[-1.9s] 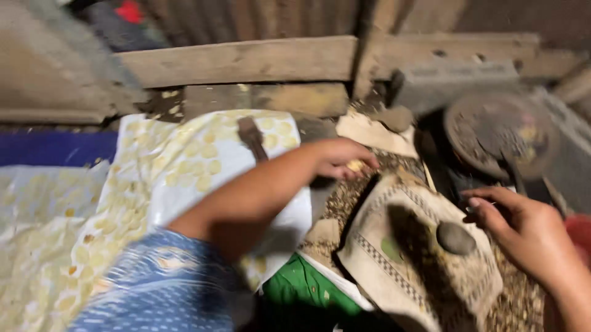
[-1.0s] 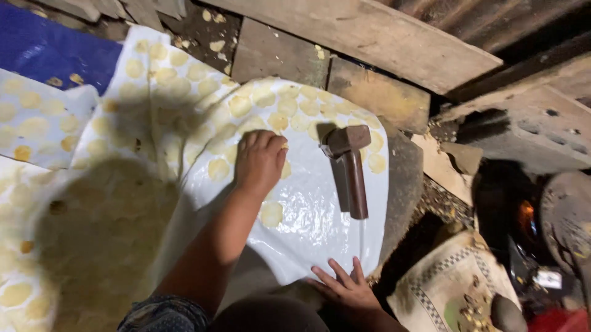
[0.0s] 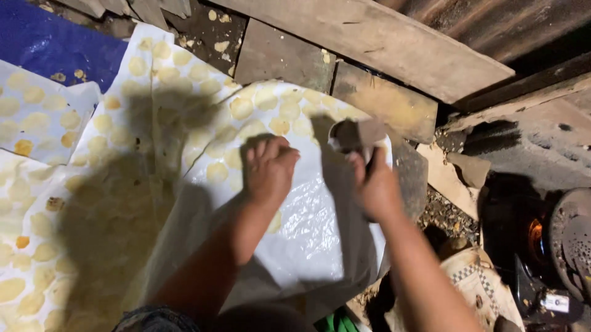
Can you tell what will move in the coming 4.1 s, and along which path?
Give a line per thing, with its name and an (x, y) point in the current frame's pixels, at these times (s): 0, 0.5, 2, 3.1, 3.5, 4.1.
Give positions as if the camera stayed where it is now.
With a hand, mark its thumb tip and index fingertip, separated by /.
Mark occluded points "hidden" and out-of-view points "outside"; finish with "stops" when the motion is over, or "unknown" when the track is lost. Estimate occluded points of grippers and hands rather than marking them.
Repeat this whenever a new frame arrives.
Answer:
brown metal hammer: (366, 157) (396, 164) (346, 170) (325, 156) (346, 143) (356, 148)
left hand: (299, 160)/(298, 160) (306, 163)/(304, 158) (276, 163)/(273, 152) (266, 158)/(264, 151) (280, 155)/(280, 149) (294, 175)/(293, 169)
right hand: (351, 161)/(365, 164) (372, 171)/(367, 185) (336, 177)/(351, 174) (315, 160)/(327, 166) (335, 154)/(342, 162) (343, 160)/(351, 167)

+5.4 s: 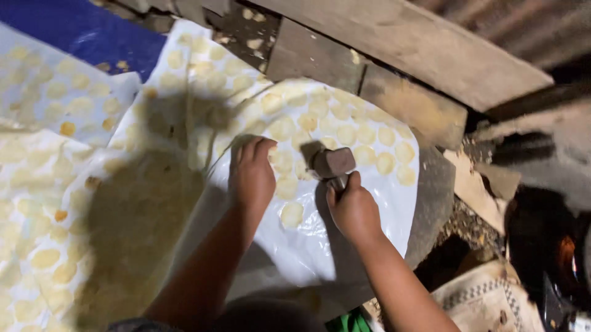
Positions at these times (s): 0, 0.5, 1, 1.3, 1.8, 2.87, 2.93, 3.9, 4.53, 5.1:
brown metal hammer: (339, 175) (341, 166) (441, 195) (324, 195) (391, 186) (326, 199) (331, 195) (375, 211) (387, 231) (387, 231)
left hand: (269, 156)/(277, 138) (279, 147)/(284, 142) (306, 189)/(314, 173) (273, 162)/(272, 154) (284, 164)/(282, 158) (282, 143)/(290, 124) (282, 146)/(289, 124) (302, 131)/(299, 103) (230, 228)/(239, 218) outside
right hand: (330, 186)/(349, 182) (333, 181)/(352, 172) (398, 205)/(398, 216) (320, 212)/(340, 203) (358, 202)/(381, 202) (322, 217)/(338, 207) (327, 212)/(342, 202) (362, 225)/(380, 215) outside outside

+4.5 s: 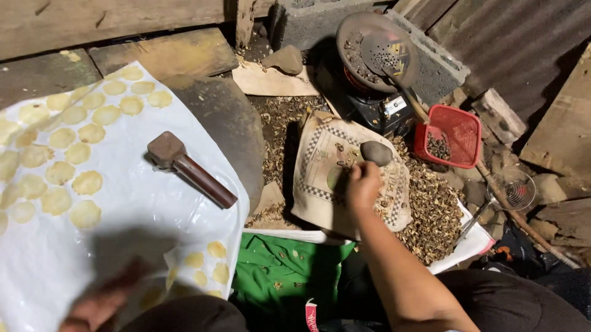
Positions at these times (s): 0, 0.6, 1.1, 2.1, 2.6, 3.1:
left hand: (122, 289)/(128, 273) outside/(228, 301) outside/(242, 296) outside/(233, 297) outside (190, 207)/(217, 202)
right hand: (351, 171)/(353, 168) (370, 194)/(370, 187) (365, 175)/(365, 174) (349, 180)/(352, 180) (344, 163)/(349, 162) (325, 152)/(319, 153)

